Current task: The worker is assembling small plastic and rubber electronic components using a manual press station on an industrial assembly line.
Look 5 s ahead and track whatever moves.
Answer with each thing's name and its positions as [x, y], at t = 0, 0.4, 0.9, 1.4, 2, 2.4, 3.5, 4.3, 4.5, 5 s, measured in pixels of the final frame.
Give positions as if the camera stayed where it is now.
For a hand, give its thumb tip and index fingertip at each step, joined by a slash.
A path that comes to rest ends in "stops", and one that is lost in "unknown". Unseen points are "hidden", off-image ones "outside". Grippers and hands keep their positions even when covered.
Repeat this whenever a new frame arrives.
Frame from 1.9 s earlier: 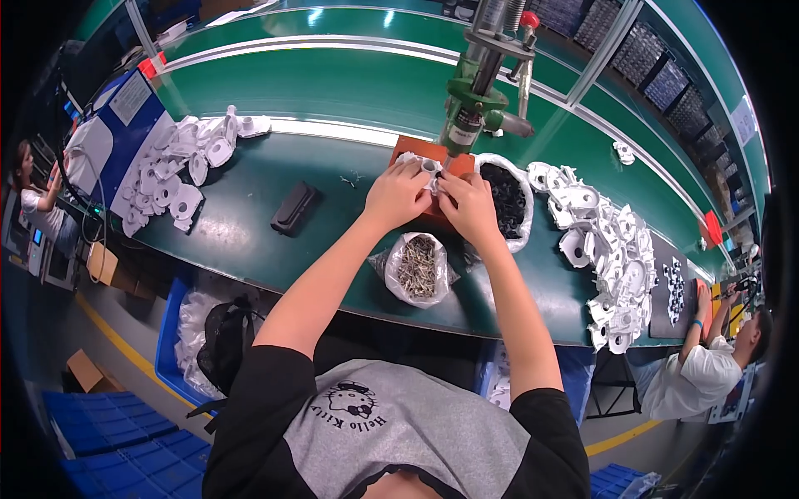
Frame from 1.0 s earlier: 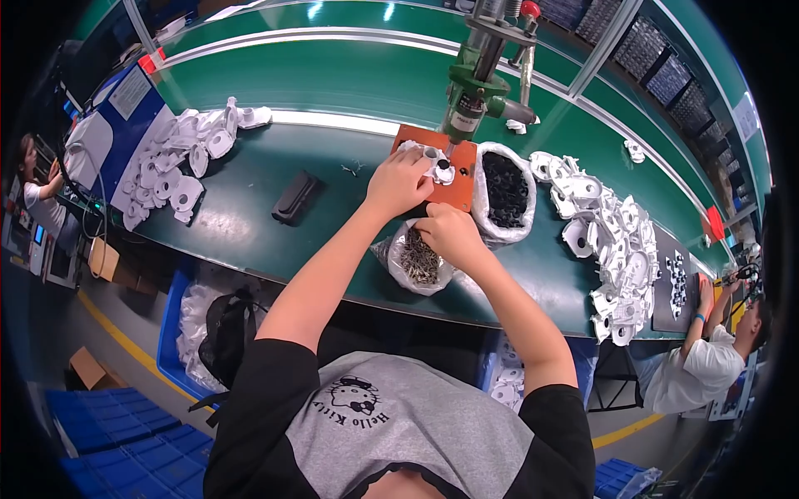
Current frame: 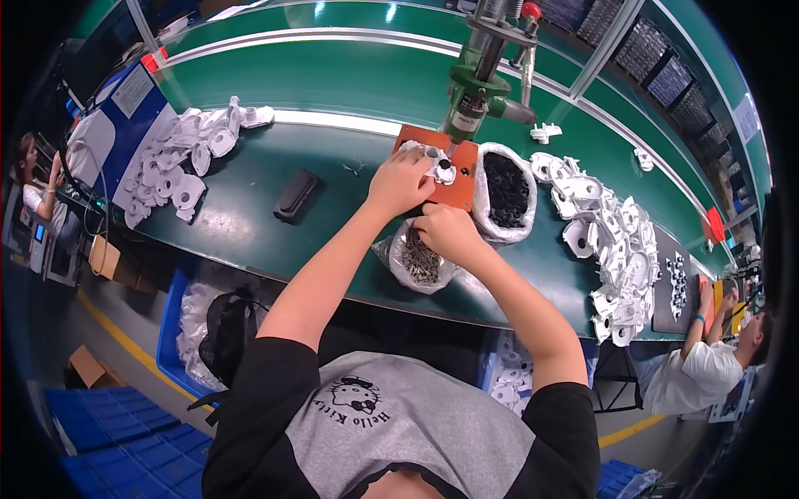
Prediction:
metal press lever with red knob: [528, 65] [528, 65] [528, 65] [528, 65] [528, 65] [528, 65] [528, 65] [527, 153] [524, 178] [551, 94]
small metal pin: hidden hidden hidden [429, 227] [452, 161] [451, 160] hidden hidden hidden hidden
right hand: [422, 231]/[417, 229] [424, 231]/[421, 231] [425, 238]/[425, 235] [437, 231]/[436, 224] [457, 162]/[455, 162] [454, 160]/[455, 162] [500, 124]/[499, 131] unknown

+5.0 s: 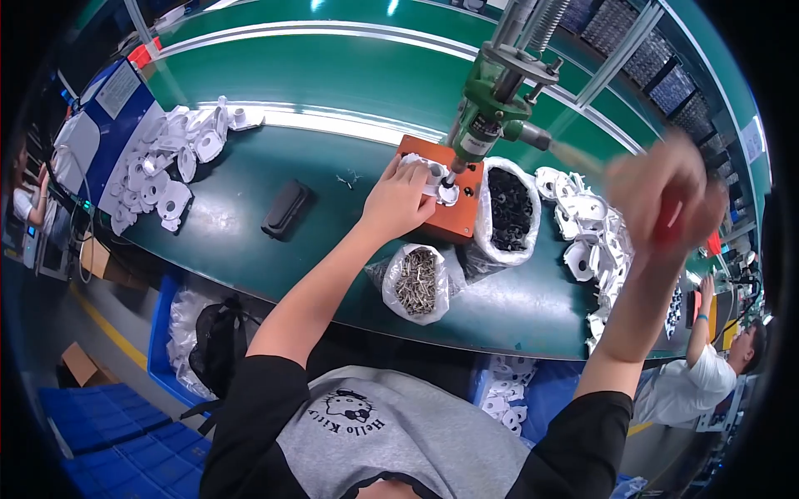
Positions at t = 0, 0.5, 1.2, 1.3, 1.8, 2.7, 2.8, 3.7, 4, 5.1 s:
white plastic housing assembly: [432, 178] [428, 179] [400, 179] [380, 160] [334, 108] [334, 108] [334, 108] [385, 89] [457, 132] [457, 132]
metal press lever with red knob: [593, 167] [537, 76] stops
white plastic housing with tube: [174, 202] [174, 202] [174, 202] [174, 202] [174, 202] [168, 204] [165, 208] [354, 101] [270, 198] [256, 274]
white plastic cover plate: hidden hidden hidden hidden hidden hidden hidden [574, 260] [572, 258] [541, 301]
white plastic cover plate: [581, 259] [581, 259] [571, 252] [570, 252] [573, 253] [572, 287] [568, 285] [566, 277] [569, 286] [568, 315]
left hand: [418, 198]/[415, 174] [424, 187]/[416, 158] [370, 163]/[366, 151] [352, 154]/[349, 146] [301, 135]/[279, 109] [169, 212]/[163, 223] [163, 213]/[158, 222] [338, 94]/[329, 99] [241, 195]/[259, 177] [213, 269]/[238, 251]
right hand: [687, 210]/[609, 194] [587, 139]/[583, 129] [557, 274]/[564, 258] [558, 274]/[565, 259] [557, 276]/[564, 261] [581, 289]/[580, 286] [576, 287]/[576, 284] [564, 281]/[571, 278] [567, 287]/[574, 274] [550, 286]/[542, 285]

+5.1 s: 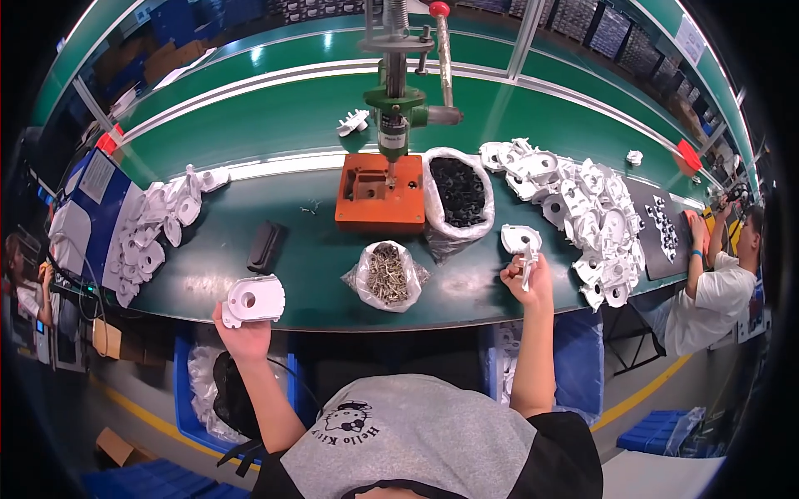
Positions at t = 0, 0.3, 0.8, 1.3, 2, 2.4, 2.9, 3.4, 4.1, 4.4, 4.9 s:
white plastic housing with tube: [255, 299] [277, 294] [399, 300] [392, 291] [395, 298] [396, 298] [406, 289] [416, 278] [382, 180] stops
white plastic cover plate: [527, 266] [507, 275] [446, 285] [407, 292] [412, 299] [411, 299] [420, 291] [428, 285] hidden hidden hidden
left hand: [217, 302]/[236, 283] [244, 300]/[255, 281] [385, 304]/[385, 284] [387, 303]/[385, 281] [385, 309]/[388, 288] [384, 310]/[387, 289] [396, 315]/[395, 284] [407, 294]/[398, 279] [374, 191]/[375, 187] [377, 196]/[373, 191] [381, 200]/[378, 193]
right hand: [532, 250]/[523, 250] [518, 256]/[517, 249] [458, 270]/[458, 262] [403, 319]/[411, 278] [406, 328]/[416, 275] [400, 329]/[414, 278] [400, 318]/[417, 262] [411, 313]/[440, 251] [466, 224]/[463, 215] [461, 212]/[459, 208] [463, 204]/[464, 204]

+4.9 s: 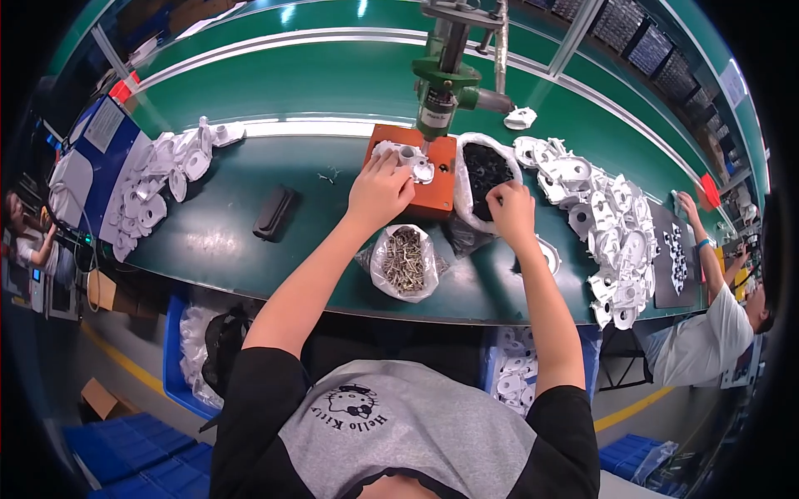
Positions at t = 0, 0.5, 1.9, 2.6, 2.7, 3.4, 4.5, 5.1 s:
small black rubber piece: [496, 197] [430, 160] [422, 163] stops
small metal pin: hidden hidden hidden hidden hidden hidden [422, 212] [429, 160]
right hand: [490, 196]/[490, 196] [434, 153]/[432, 153] [431, 184]/[438, 167] [422, 246]/[420, 238] [423, 245]/[420, 237] [416, 245]/[417, 238] [430, 212]/[431, 209] [434, 159]/[434, 162]

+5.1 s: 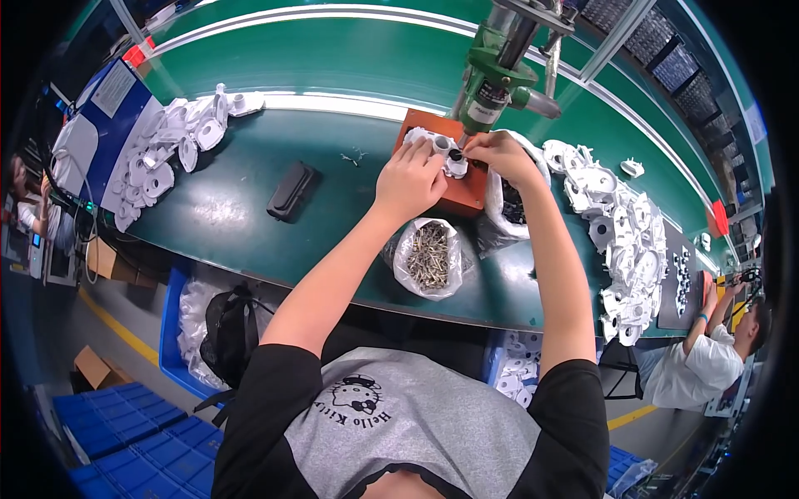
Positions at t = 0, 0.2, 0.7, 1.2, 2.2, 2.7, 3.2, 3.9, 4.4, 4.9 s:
metal press lever with red knob: [553, 54] [553, 54] [553, 54] [546, 57] [557, 185] [702, 159] [557, 53] stops
white plastic housing with tube: [441, 151] [439, 150] [442, 149] [423, 143] [472, 146] [490, 176] [460, 165] [497, 156] [497, 147] [442, 108]
white plastic cover plate: [560, 263] [560, 263] [560, 263] [560, 263] [560, 263] [560, 263] [560, 263] [544, 280] stops
left hand: [438, 168]/[434, 161] [437, 167]/[435, 161] [438, 168]/[435, 161] [439, 170]/[438, 159] [436, 170]/[436, 162] [437, 166]/[435, 157] [433, 158]/[423, 131] [438, 147]/[430, 116] [433, 153]/[435, 122] [389, 125]/[377, 102]
right hand: [468, 152]/[467, 155] [469, 152]/[467, 155] [460, 149]/[469, 153] [562, 36]/[550, 39] [475, 308]/[501, 294] [697, 63]/[655, 47] [585, 151]/[573, 136] [538, 286]/[555, 267] stops

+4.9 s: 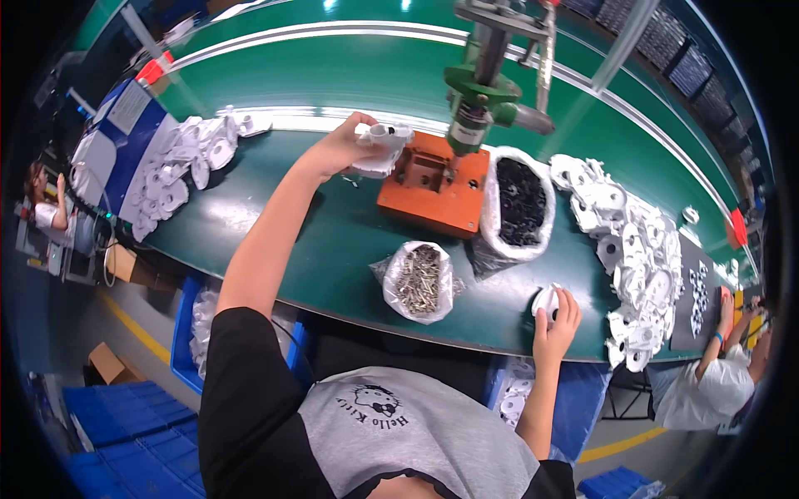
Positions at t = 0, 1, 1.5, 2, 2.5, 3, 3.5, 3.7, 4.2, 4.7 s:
white plastic housing with tube: [381, 148] [404, 104] stops
white plastic cover plate: [547, 303] [556, 303] [504, 290] [425, 323] [455, 308] [458, 313] [463, 319] [448, 320] [427, 230] [449, 179]
white plastic housing with tube: [221, 152] [211, 160] [245, 219] [402, 328] [441, 309] [446, 315] [449, 318] [441, 320] [426, 241] [453, 174]
left hand: [385, 147]/[374, 124] [212, 174]/[207, 167] [226, 216]/[223, 207] [401, 300]/[411, 291] [413, 323]/[418, 305] [425, 325]/[436, 310] [430, 343]/[440, 319] [425, 333]/[426, 315] [391, 250]/[397, 227] [421, 184]/[421, 175]
right hand: [541, 311]/[559, 291] [547, 314]/[578, 295] [487, 313]/[543, 263] [405, 346]/[425, 289] [430, 322]/[454, 289] [434, 325]/[449, 289] [434, 332]/[450, 298] [467, 304]/[472, 285] [498, 232]/[498, 218] [507, 229]/[510, 224]

